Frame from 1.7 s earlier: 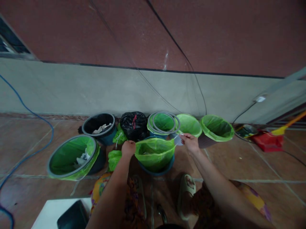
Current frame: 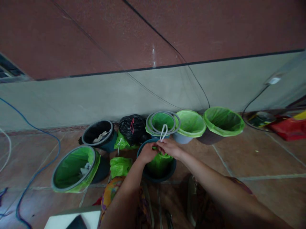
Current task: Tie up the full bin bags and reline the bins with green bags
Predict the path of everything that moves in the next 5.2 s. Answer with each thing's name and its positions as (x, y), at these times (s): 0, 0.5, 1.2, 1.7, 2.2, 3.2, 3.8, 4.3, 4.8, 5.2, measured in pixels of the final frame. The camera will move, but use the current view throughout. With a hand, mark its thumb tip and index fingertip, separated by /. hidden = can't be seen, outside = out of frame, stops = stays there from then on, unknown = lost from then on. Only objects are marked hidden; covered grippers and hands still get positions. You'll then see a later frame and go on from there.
left hand: (158, 151)/(162, 151) (150, 142)/(152, 143) (164, 151)/(161, 155) (158, 150)/(159, 148) unknown
right hand: (155, 143)/(158, 149) (162, 132)/(161, 133) (166, 127)/(163, 129) (174, 132)/(174, 131) (164, 153)/(159, 144) (158, 138)/(155, 137) (164, 150)/(163, 153) (168, 147)/(165, 145) (162, 152)/(160, 150) (162, 151)/(161, 149)

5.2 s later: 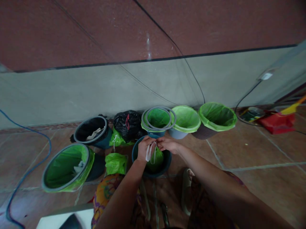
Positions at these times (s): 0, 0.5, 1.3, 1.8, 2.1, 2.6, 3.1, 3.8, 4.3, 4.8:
right hand: (158, 147)/(156, 146) (160, 136)/(159, 139) (172, 138)/(172, 136) (159, 146)/(157, 147) (160, 145)/(160, 149) (163, 147)/(162, 149) (157, 145)/(159, 149) (160, 146)/(156, 146) (156, 143)/(156, 147) (158, 147)/(158, 149)

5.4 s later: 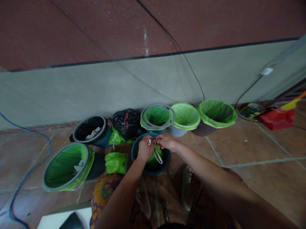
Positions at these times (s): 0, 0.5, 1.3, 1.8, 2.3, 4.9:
filled green bin bag with white drawstring: (154, 158) (155, 158) (154, 156) (155, 154) (136, 154) (117, 146)
left hand: (152, 142)/(154, 141) (153, 143)/(154, 144) (149, 147)/(152, 141) (153, 155)/(153, 152) (137, 133)/(139, 133) unknown
right hand: (155, 141)/(154, 144) (158, 141)/(156, 142) (165, 143)/(160, 139) unknown

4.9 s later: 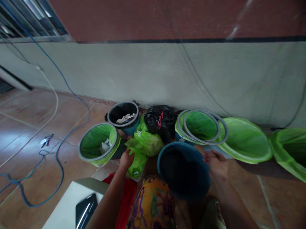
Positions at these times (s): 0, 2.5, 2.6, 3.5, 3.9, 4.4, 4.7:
empty green bin bag: hidden (219, 168) (218, 168) (245, 179) (224, 177) (229, 163) (227, 167)
right hand: (206, 151)/(209, 151) (276, 159)/(278, 161) (276, 159)/(278, 161) (212, 172)/(211, 170) (257, 173)/(246, 170) outside (260, 179)/(266, 153)

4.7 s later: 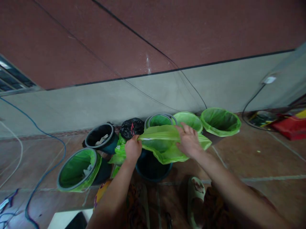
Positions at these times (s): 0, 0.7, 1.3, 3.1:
empty green bin bag: (168, 143) (171, 151) (174, 155) (171, 145)
left hand: (138, 141)/(139, 137) (145, 142)/(147, 139) (149, 141)/(149, 139) (135, 142)/(136, 141)
right hand: (178, 141)/(176, 127) (177, 129)/(173, 127) (167, 141)/(163, 129) unknown

